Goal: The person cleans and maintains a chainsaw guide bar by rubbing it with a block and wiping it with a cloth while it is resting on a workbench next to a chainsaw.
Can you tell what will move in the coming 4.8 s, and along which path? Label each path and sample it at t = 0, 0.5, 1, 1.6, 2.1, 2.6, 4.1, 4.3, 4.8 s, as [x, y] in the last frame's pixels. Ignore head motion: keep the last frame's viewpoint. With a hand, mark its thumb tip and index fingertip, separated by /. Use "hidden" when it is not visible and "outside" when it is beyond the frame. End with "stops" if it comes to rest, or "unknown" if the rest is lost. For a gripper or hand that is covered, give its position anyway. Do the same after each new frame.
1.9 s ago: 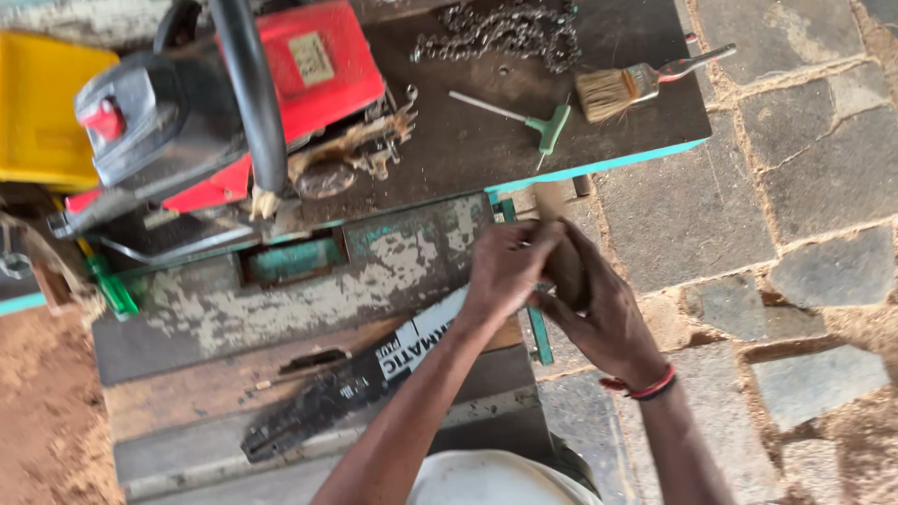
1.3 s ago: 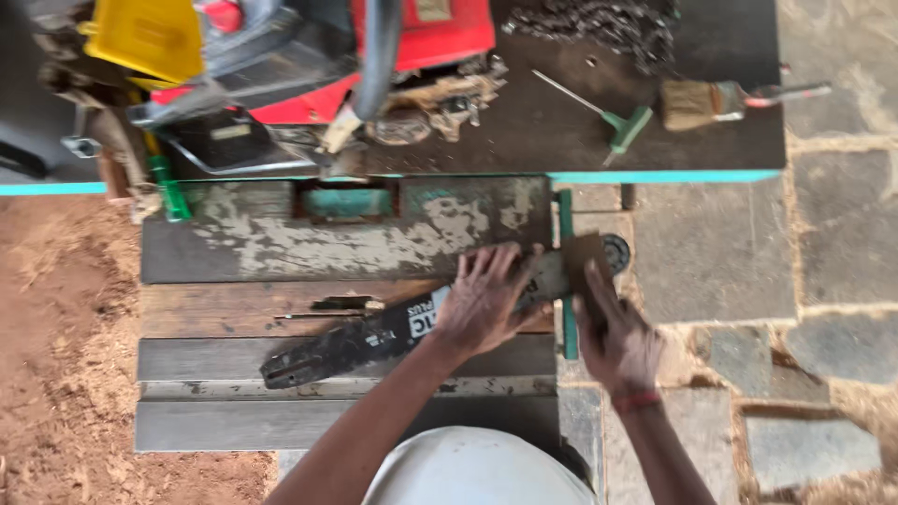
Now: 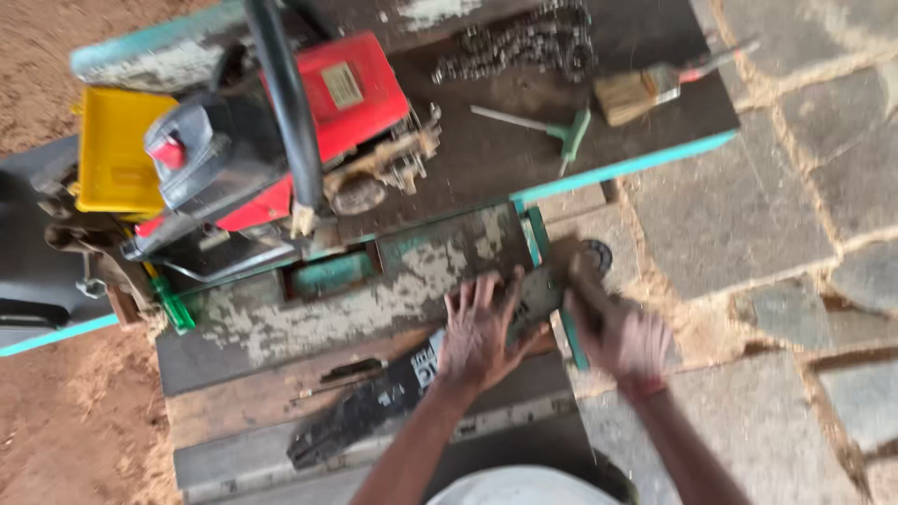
flat brown abrasive block: [585, 288] [577, 292] [607, 246] [614, 261] [598, 300] [610, 271] [610, 287] [616, 296] [633, 252]
Powermatic chainsaw guide bar: [449, 353] [445, 357] [458, 347] [461, 349] [453, 357] [454, 362] [452, 356] [459, 357] [468, 344]
left hand: [545, 329]/[518, 266] [546, 331]/[516, 269] [554, 327]/[526, 267] [560, 329]/[531, 266] [551, 338]/[525, 275] [547, 345]/[522, 280] [562, 338]/[533, 274] [567, 341]/[543, 277] [563, 335]/[538, 274]
right hand: [565, 294]/[571, 257] [569, 291]/[585, 286] [590, 274]/[603, 243] [597, 283]/[608, 249] [582, 305]/[597, 268] [591, 288]/[609, 256] [595, 294]/[609, 264] [600, 295]/[620, 285] [618, 264]/[633, 235]

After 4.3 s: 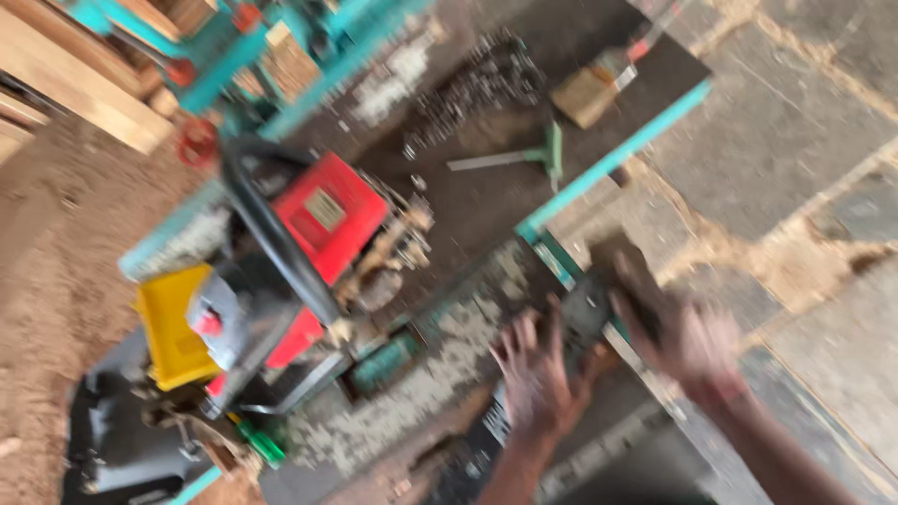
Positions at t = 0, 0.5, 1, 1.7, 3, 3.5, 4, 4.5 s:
flat brown abrasive block: [630, 283] [624, 238] [729, 322] [675, 285] [562, 275] [581, 290] [594, 281] [598, 285]
Powermatic chainsaw guide bar: [514, 393] [519, 377] [517, 379] [515, 381] [491, 384] [497, 386] [511, 383] [511, 390]
left hand: [599, 348]/[551, 294] [593, 342]/[546, 292] [619, 308]/[589, 249] [599, 302]/[567, 258] [573, 345]/[529, 287] [575, 351]/[533, 288] [582, 355]/[542, 285] [597, 371]/[549, 292]
right hand: [613, 288]/[631, 270] [614, 256]/[617, 221] [749, 327]/[708, 314] [668, 296]/[694, 249] [573, 279]/[541, 242] [595, 298]/[574, 260] [595, 278]/[571, 242] [605, 277]/[587, 247]

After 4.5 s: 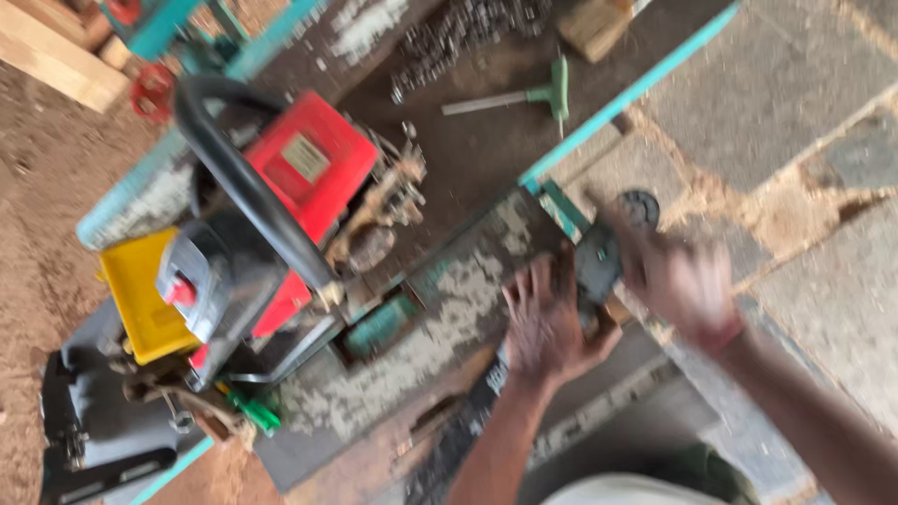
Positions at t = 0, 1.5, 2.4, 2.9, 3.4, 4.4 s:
flat brown abrasive block: [619, 236] [696, 173] [657, 227] [661, 197] [663, 237] [662, 227]
Powermatic chainsaw guide bar: [522, 351] [530, 345] [527, 338] [539, 328] stops
left hand: [614, 328]/[562, 245] [598, 318]/[559, 248] [600, 314]/[564, 244] [608, 306]/[570, 234] [609, 313]/[573, 243] [604, 315]/[565, 245]
right hand: [626, 227]/[607, 194] [690, 170]/[704, 129] [644, 230]/[652, 193] [642, 214]/[659, 184] [643, 252]/[669, 207] [642, 238]/[665, 199]

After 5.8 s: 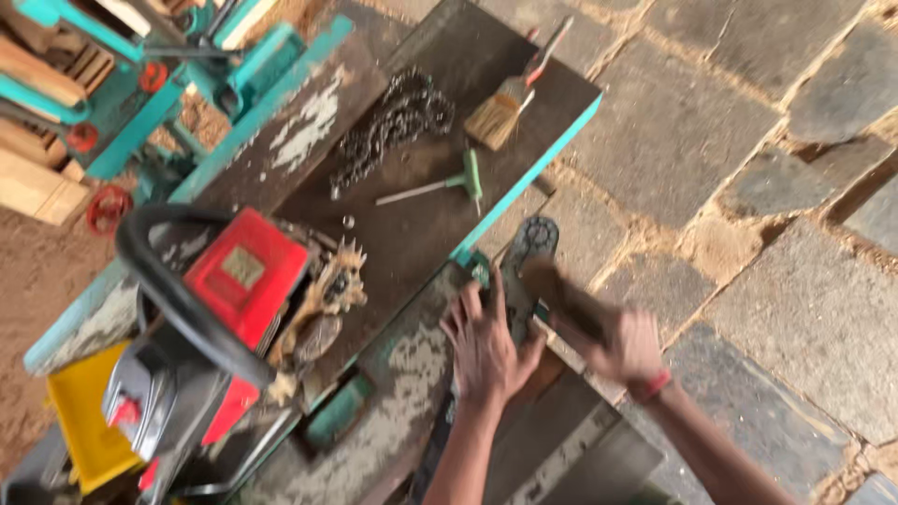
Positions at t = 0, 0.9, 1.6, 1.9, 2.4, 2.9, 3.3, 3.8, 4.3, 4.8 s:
flat brown abrasive block: [565, 297] [545, 217] [543, 205] [550, 206] [559, 238] [555, 215] [553, 208] [543, 287] [559, 212] [664, 281]
Powermatic chainsaw guide bar: [478, 362] [483, 330] [481, 320] [482, 312] [481, 327] [482, 323] [483, 334] [484, 331] [490, 324] [488, 345]
left hand: [541, 327]/[492, 265] [517, 316]/[482, 259] [513, 308]/[483, 252] [515, 306]/[485, 245] [529, 322]/[485, 253] [540, 320]/[488, 251] [526, 316]/[487, 256] [525, 318]/[485, 252] [526, 314]/[491, 250] [572, 312]/[552, 251]
right hand: [554, 304]/[561, 259] [556, 235]/[558, 211] [556, 229]/[557, 211] [555, 220]/[553, 197] [563, 236]/[569, 213] [564, 225]/[569, 201] [557, 217]/[566, 193] [551, 294]/[550, 266] [570, 228]/[569, 207] [678, 275]/[668, 259]

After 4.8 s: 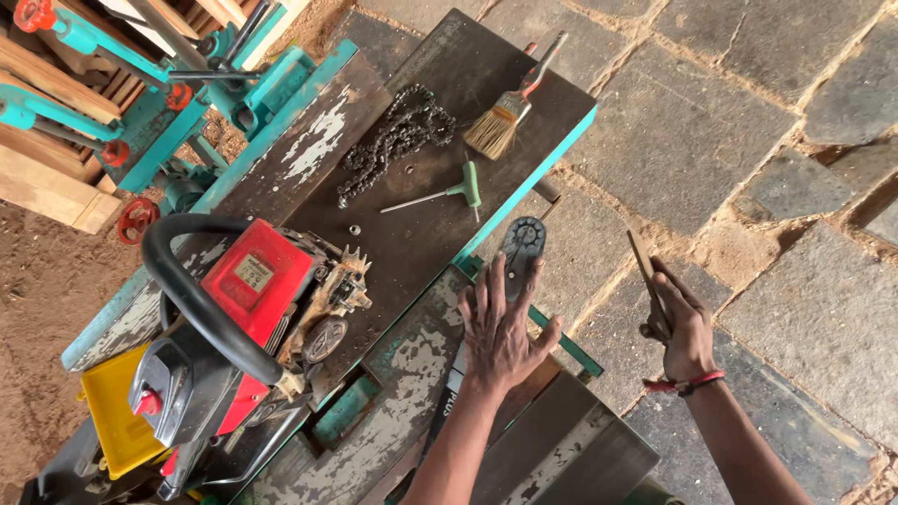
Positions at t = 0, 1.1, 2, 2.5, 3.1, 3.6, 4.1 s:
flat brown abrasive block: [651, 286] [541, 205] [575, 234] [552, 317] [594, 251] [596, 270] [601, 253]
Powermatic chainsaw guide bar: [477, 351] [472, 346] [505, 351] [507, 350] [520, 349] [523, 349] [520, 365]
left hand: [557, 318]/[535, 260] [504, 342]/[459, 306] [527, 370]/[484, 319] [531, 370]/[485, 313] [540, 369]/[495, 317] [541, 369]/[498, 318] [540, 374]/[496, 325]
right hand: [663, 280]/[655, 265] [545, 225]/[549, 210] [568, 266]/[570, 235] [560, 318]/[552, 293] [576, 264]/[574, 236] [601, 289]/[602, 260] [585, 274]/[581, 251]

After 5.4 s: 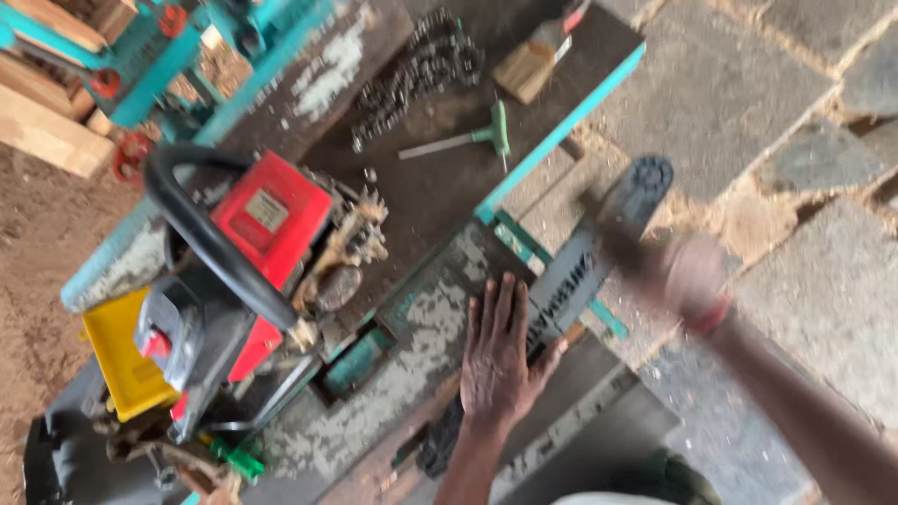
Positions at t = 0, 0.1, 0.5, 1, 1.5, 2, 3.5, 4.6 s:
flat brown abrasive block: [617, 240] [579, 280] [624, 242] [626, 239] [614, 215] [622, 157] [610, 155] [656, 121]
Powermatic chainsaw guide bar: [544, 316] [543, 316] [548, 312] [546, 291] [550, 245] [547, 237] [547, 243] [549, 236]
left hand: [562, 339]/[516, 281] [565, 340]/[517, 280] [562, 340]/[517, 279] [566, 310]/[521, 255] [553, 262]/[524, 216] [564, 264]/[518, 216] [569, 265]/[524, 211] [566, 259]/[524, 204]
right hand: [612, 245]/[631, 235] [586, 289]/[582, 248] [626, 236]/[646, 216] [629, 268]/[631, 216] [619, 218]/[609, 203] [620, 176]/[623, 156] [610, 186]/[618, 174] [640, 136]/[652, 133]

